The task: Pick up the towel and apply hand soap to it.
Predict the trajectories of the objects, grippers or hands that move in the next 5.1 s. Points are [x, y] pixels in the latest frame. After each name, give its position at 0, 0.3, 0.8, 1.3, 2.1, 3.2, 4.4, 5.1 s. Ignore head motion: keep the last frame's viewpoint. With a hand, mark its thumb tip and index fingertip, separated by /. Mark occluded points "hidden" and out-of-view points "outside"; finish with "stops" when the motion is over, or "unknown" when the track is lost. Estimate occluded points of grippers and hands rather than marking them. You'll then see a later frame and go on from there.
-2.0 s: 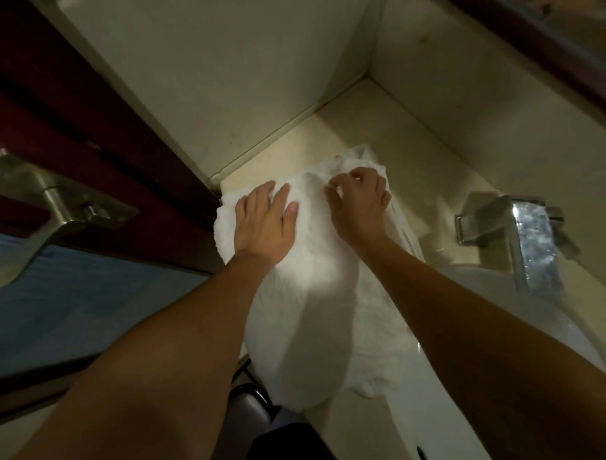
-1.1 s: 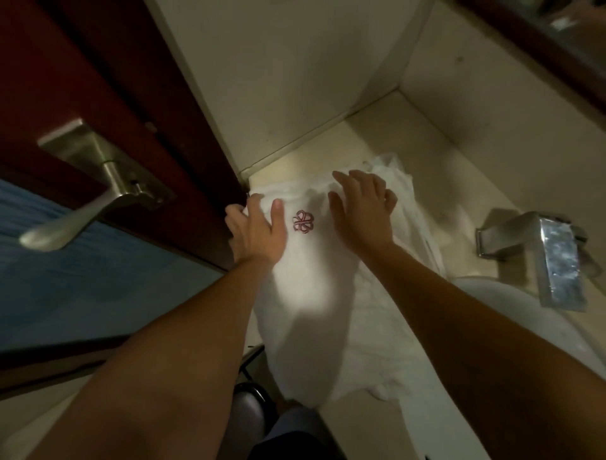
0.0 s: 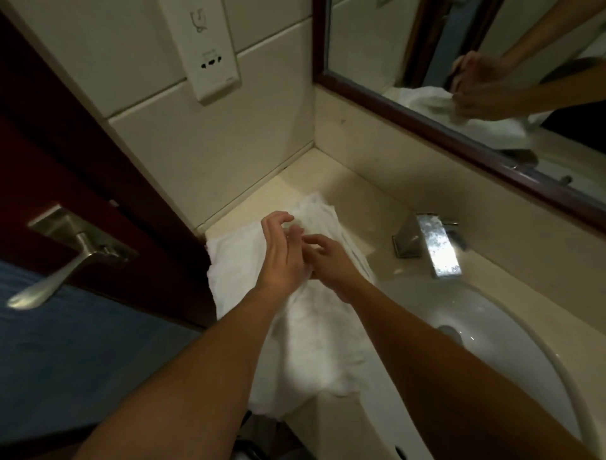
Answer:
small white towel with flower emblem: [320, 313] [314, 304] [326, 301] [371, 274] [601, 256] [592, 399] outside outside
left hand: [295, 220]/[297, 212] [279, 255]/[284, 266] [304, 204]/[318, 226] [440, 107]/[433, 170] outside outside outside outside
right hand: [300, 241]/[296, 242] [315, 238]/[308, 233] [356, 218]/[349, 217] [461, 198]/[432, 195] outside outside outside outside

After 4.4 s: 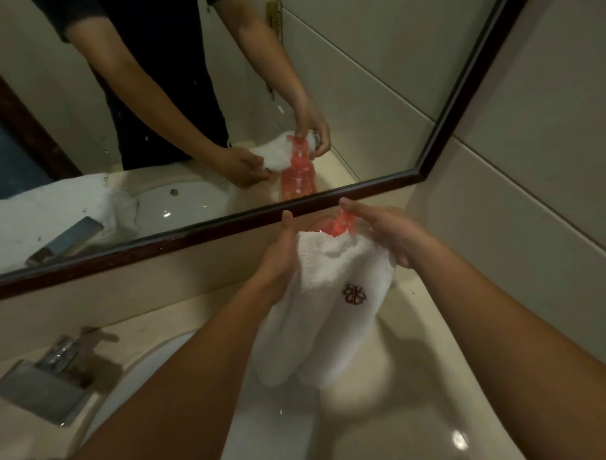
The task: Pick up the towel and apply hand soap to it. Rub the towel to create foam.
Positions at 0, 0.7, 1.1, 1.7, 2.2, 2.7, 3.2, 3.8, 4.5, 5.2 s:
small white towel with flower emblem: [322, 304] [327, 296] [326, 299] [308, 318] [162, 332] [162, 372] [177, 353] [169, 336] [192, 327] [176, 332]
left hand: [290, 204]/[317, 238] [294, 201]/[329, 227] [287, 203]/[325, 230] [244, 233]/[271, 240] [40, 235]/[154, 237] [87, 288]/[156, 291] [115, 271]/[179, 280] [84, 292]/[177, 309] [89, 299]/[170, 299] [109, 278]/[181, 290]
right hand: [336, 194]/[337, 219] [335, 207]/[342, 227] [349, 197]/[345, 229] [345, 244]/[330, 250] [183, 237]/[157, 254] [169, 286]/[146, 291] [189, 286]/[163, 295] [181, 245]/[128, 283] [209, 255]/[199, 265] [183, 287]/[177, 284]

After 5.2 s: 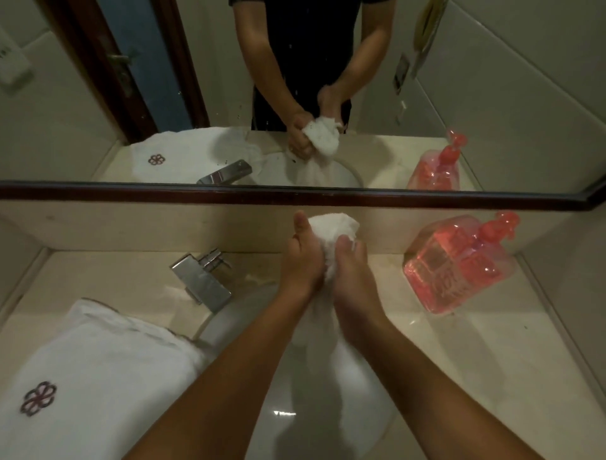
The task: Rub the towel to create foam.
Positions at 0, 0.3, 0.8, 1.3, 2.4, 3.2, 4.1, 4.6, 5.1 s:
small white towel with flower emblem: [328, 270] [332, 276] [329, 286] [342, 277] [350, 283] [332, 315] [333, 292] [328, 285] [338, 287]
left hand: [300, 207]/[335, 238] [303, 213]/[339, 244] [287, 207]/[318, 236] [296, 208]/[318, 243] [321, 219]/[353, 248] [298, 228]/[333, 265] [278, 253]/[295, 263] [311, 227]/[322, 246] [322, 227]/[342, 254]
right hand: [346, 235]/[333, 232] [353, 229]/[338, 229] [351, 243]/[322, 245] [382, 231]/[370, 234] [366, 231]/[348, 232] [342, 252]/[321, 266] [377, 230]/[352, 238] [344, 257]/[317, 259] [354, 236]/[326, 249]

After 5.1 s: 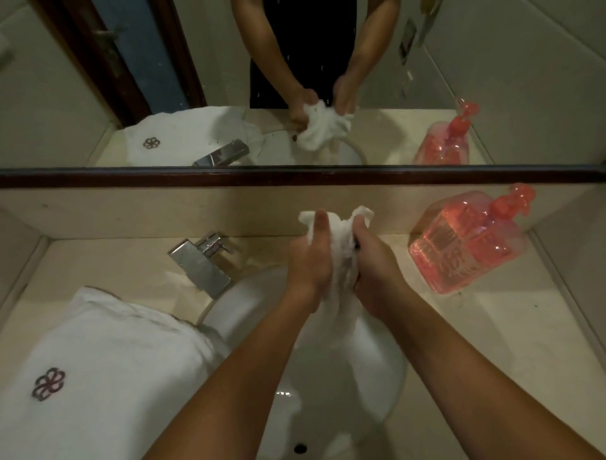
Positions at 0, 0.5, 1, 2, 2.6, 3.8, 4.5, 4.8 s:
small white towel with flower emblem: [339, 270] [338, 274] [338, 285] [322, 282] [316, 333] [307, 336] [310, 334] [301, 323]
left hand: [320, 208]/[344, 235] [309, 198]/[338, 233] [301, 210]/[327, 249] [299, 219]/[320, 250] [273, 285]/[281, 307] [266, 286]/[280, 308] [286, 303]/[275, 307] [294, 302]/[287, 306]
right hand: [356, 216]/[326, 231] [359, 229]/[326, 240] [376, 218]/[340, 235] [341, 246]/[320, 258] [336, 299]/[336, 298] [324, 304]/[336, 299] [335, 309]/[339, 301] [300, 306]/[308, 300]

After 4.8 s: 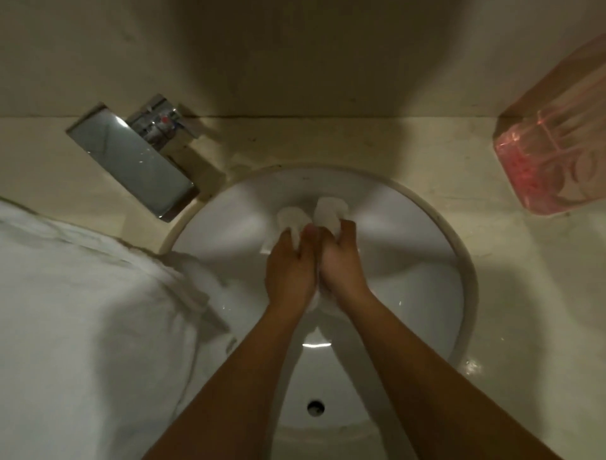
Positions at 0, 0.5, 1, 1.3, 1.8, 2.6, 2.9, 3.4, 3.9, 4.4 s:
small white towel with flower emblem: [317, 251] [319, 253] [324, 257] [317, 264] [322, 271] [323, 270] [329, 272] [318, 275] [320, 273] [325, 271]
left hand: [307, 222]/[296, 227] [289, 224]/[306, 244] [290, 218]/[308, 235] [225, 215]/[251, 247] [300, 226]/[281, 243] [287, 216]/[299, 219] [295, 217]/[314, 225] [282, 230]/[273, 239] [266, 222]/[271, 230] [309, 224]/[321, 235]
right hand: [316, 228]/[327, 220] [330, 227]/[323, 229] [344, 217]/[334, 220] [392, 225]/[389, 227] [357, 249]/[352, 252] [329, 220]/[322, 219] [336, 221]/[321, 228] [335, 233]/[353, 226] [363, 241]/[358, 227] [341, 216]/[315, 228]

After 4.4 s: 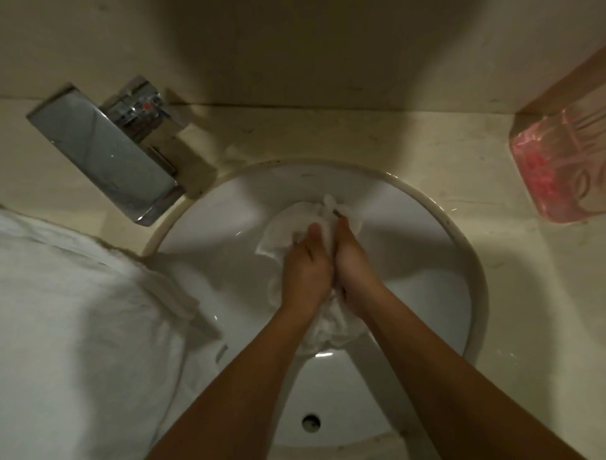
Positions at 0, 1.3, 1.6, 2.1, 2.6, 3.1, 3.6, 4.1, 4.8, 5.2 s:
small white towel with flower emblem: [324, 275] [326, 283] [336, 277] [328, 276] [325, 273] [322, 269] [330, 265] [333, 276] [325, 288] [327, 283]
left hand: [308, 225]/[320, 237] [305, 234]/[293, 238] [320, 234]/[333, 239] [298, 228]/[319, 241] [281, 241]/[260, 242] [296, 249]/[303, 259] [302, 246]/[321, 260] [311, 257]/[343, 283] [317, 216]/[307, 230] [301, 197]/[314, 219]
right hand: [342, 217]/[314, 229] [333, 245]/[332, 243] [351, 226]/[330, 233] [342, 241]/[329, 238] [369, 249]/[389, 244] [324, 263]/[326, 256] [353, 246]/[331, 274] [357, 241]/[343, 258] [342, 235]/[345, 233] [338, 217]/[329, 229]

